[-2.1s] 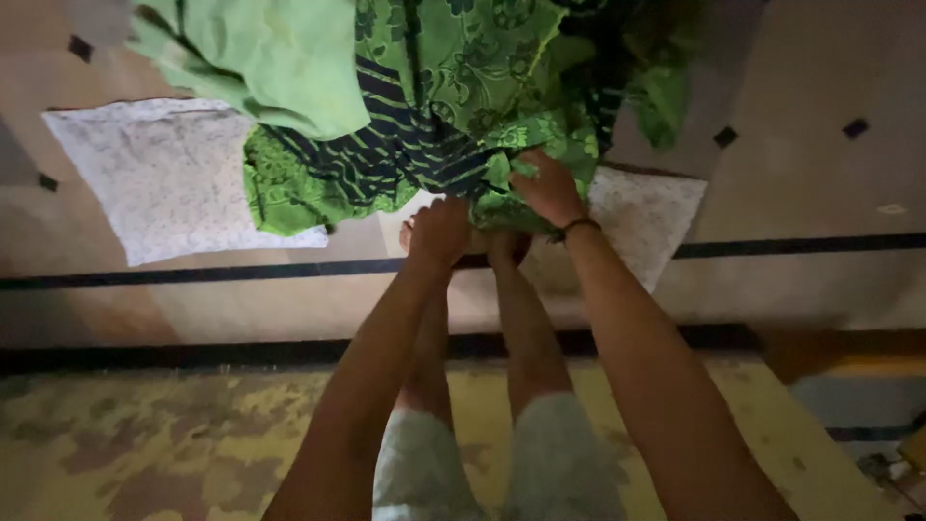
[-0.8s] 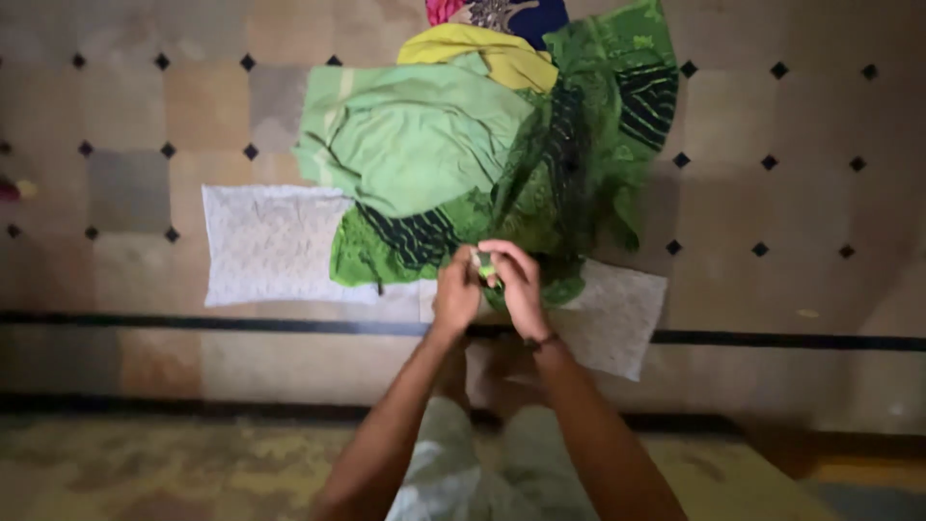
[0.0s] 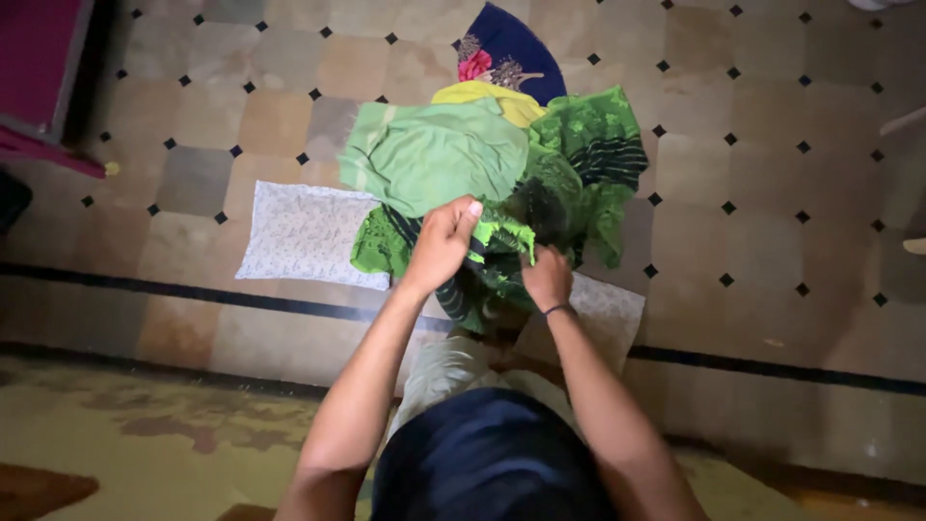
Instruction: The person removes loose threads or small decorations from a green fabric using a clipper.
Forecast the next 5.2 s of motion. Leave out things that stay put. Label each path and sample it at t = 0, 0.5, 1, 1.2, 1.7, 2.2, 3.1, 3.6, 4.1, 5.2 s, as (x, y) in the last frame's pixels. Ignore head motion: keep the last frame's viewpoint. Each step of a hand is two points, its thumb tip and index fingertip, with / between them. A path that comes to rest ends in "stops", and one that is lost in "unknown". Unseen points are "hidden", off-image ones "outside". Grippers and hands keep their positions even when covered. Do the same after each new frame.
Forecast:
green and black patterned fabric: (528, 217) (515, 228) (498, 235) (503, 239) (491, 237) (505, 229) (500, 229) (502, 229) (497, 248) (514, 248)
left hand: (477, 202)/(464, 224) (453, 238)/(443, 222) (463, 241)/(477, 216) (459, 241)/(477, 218) (435, 252)/(428, 218) (458, 271)/(465, 252) (446, 236)/(437, 213) (474, 256)/(477, 242) (465, 233)/(464, 230) (477, 282)/(488, 270)
right hand: (523, 254)/(529, 251) (520, 301)/(529, 309) (498, 229)/(492, 222) (533, 255)/(527, 236) (517, 235)/(505, 217) (494, 263)/(487, 249) (502, 231)/(510, 232) (486, 248)/(491, 245) (523, 268)/(522, 262) (491, 281)/(492, 272)

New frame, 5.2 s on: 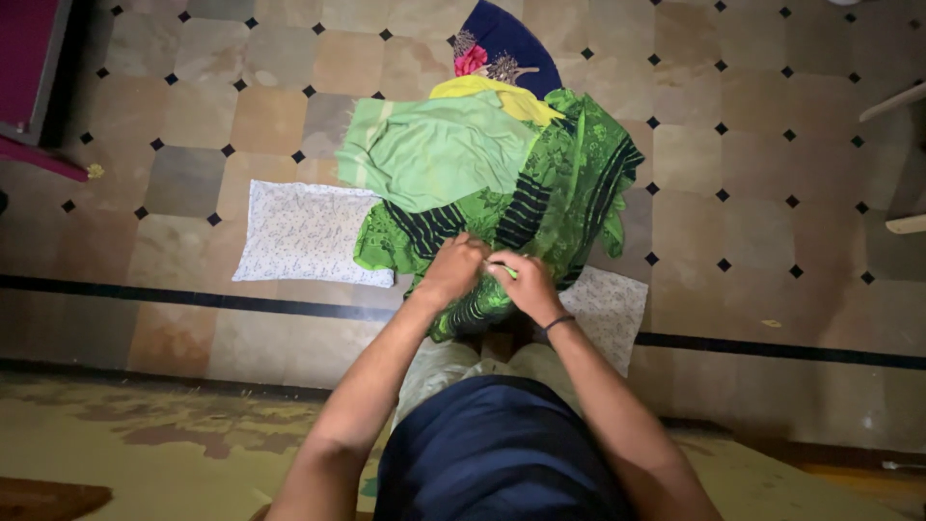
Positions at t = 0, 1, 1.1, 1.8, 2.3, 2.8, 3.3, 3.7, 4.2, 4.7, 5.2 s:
green and black patterned fabric: (514, 236) (504, 241) (507, 237) (513, 240) (501, 249) (509, 237) (506, 241) (503, 254) (494, 248) stops
left hand: (477, 270)/(487, 258) (475, 261)/(484, 224) (488, 288)/(501, 237) (470, 250)/(477, 236) (421, 239)/(423, 227) (475, 281)/(487, 240) (464, 268)/(486, 245) (427, 245)/(446, 223) (487, 286)/(489, 257) (476, 282)/(483, 268) (474, 265)/(481, 249)
right hand: (491, 268)/(492, 259) (530, 286)/(533, 284) (517, 278)/(513, 272) (513, 276)/(519, 279) (542, 286)/(538, 278) (483, 261)/(479, 253) (515, 270)/(509, 257) (531, 310)/(539, 313) (482, 262)/(485, 265) (495, 296)/(510, 292) (520, 328)/(528, 322)

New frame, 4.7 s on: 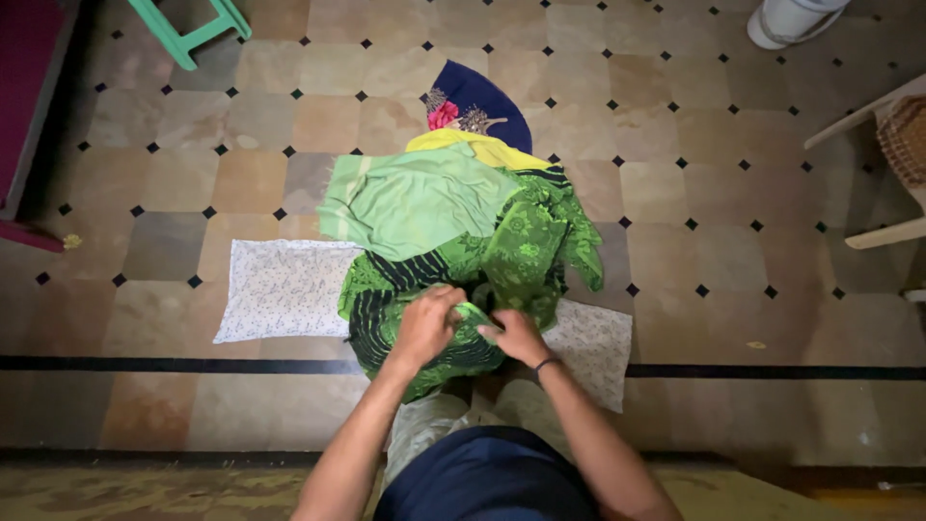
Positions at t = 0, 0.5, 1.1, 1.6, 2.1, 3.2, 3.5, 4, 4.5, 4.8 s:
left hand: (455, 316)/(460, 302) (450, 299)/(455, 283) (441, 305)/(450, 267) (440, 285)/(447, 269) (427, 280)/(433, 263) (415, 280)/(425, 263) (469, 312)/(468, 275) (447, 292)/(455, 284) (429, 274)/(433, 267) (422, 303)/(431, 288)
right hand: (476, 331)/(491, 327) (505, 364)/(512, 358) (455, 287)/(452, 278) (469, 291)/(474, 287) (507, 292)/(502, 283) (517, 298)/(518, 297) (477, 288)/(481, 285) (475, 296)/(477, 291) (520, 322)/(517, 303) (517, 305)/(511, 291)

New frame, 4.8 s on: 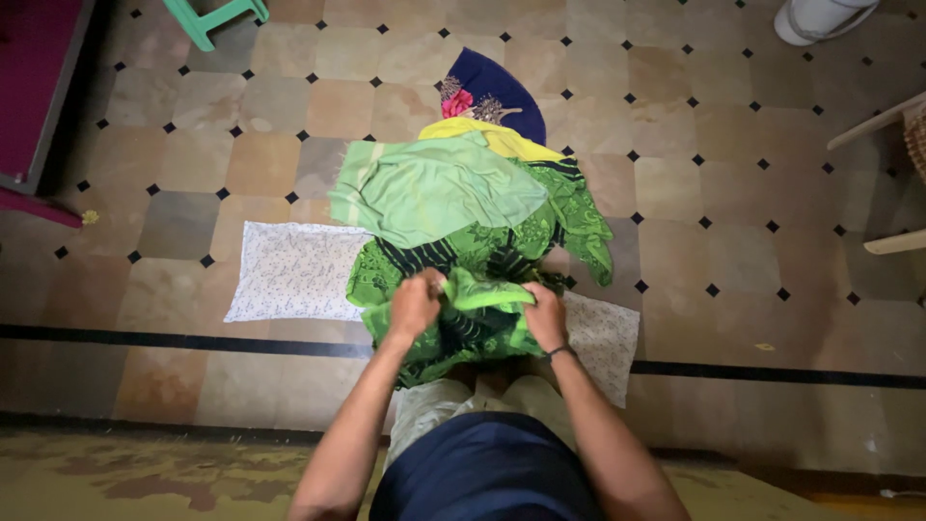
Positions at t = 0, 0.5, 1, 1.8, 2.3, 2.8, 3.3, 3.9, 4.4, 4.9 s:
left hand: (431, 294)/(440, 280) (459, 290)/(465, 282) (435, 270)/(443, 264) (464, 287)/(475, 275) (447, 280)/(458, 269) (460, 290)/(465, 263) (467, 289)/(472, 280) (444, 254)/(445, 246) (480, 310)/(480, 266) (465, 307)/(471, 291)
right hand: (528, 300)/(522, 286) (495, 285)/(488, 272) (531, 296)/(526, 284) (486, 282)/(487, 273) (501, 298)/(503, 296) (501, 283)/(503, 286) (480, 296)/(490, 291) (509, 321)/(518, 322) (498, 305)/(500, 292) (479, 309)/(487, 296)

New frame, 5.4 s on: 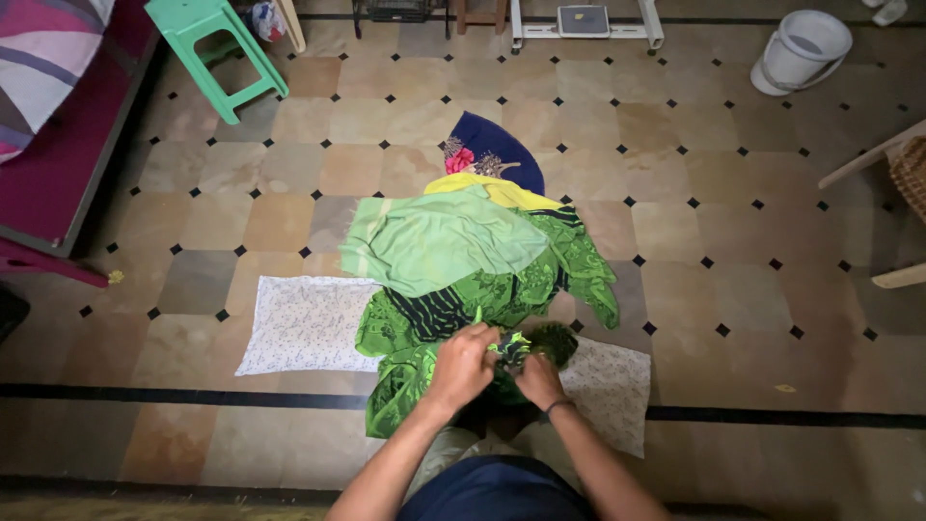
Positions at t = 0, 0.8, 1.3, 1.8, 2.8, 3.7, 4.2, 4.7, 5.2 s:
left hand: (489, 355)/(496, 342) (470, 337)/(474, 329) (464, 325)/(462, 325) (480, 349)/(470, 304) (457, 336)/(464, 324) (486, 349)/(492, 314) (463, 353)/(470, 342) (464, 356)/(478, 335) (433, 335)/(441, 317)
right hand: (509, 368)/(520, 364) (492, 344)/(505, 341) (504, 377)/(517, 373) (510, 348)/(515, 337) (520, 377)/(521, 373) (484, 333)/(485, 329) (477, 353)/(491, 350) (517, 365)/(516, 360) (525, 337)/(531, 340)

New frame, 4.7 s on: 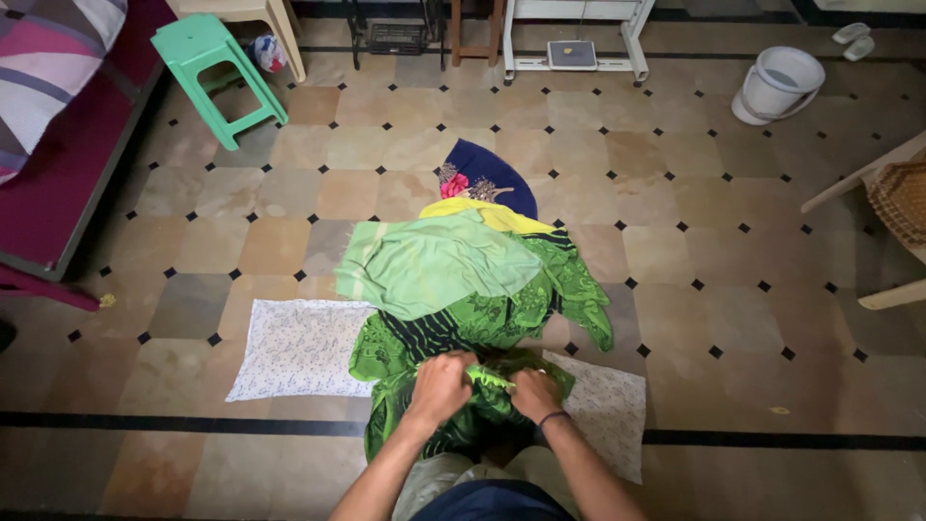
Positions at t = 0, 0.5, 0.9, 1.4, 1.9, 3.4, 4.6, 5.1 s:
left hand: (460, 380)/(474, 360) (429, 360)/(437, 342) (472, 384)/(479, 361) (456, 361)/(458, 358) (438, 349)/(441, 341) (460, 371)/(460, 364) (458, 368)/(458, 363) (441, 352)/(443, 345)
right hand: (512, 390)/(511, 386) (520, 362)/(526, 365) (478, 367)/(491, 375) (491, 388)/(494, 375) (513, 412)/(519, 394) (476, 373)/(481, 365) (477, 377)/(486, 374) (462, 397)/(468, 383)

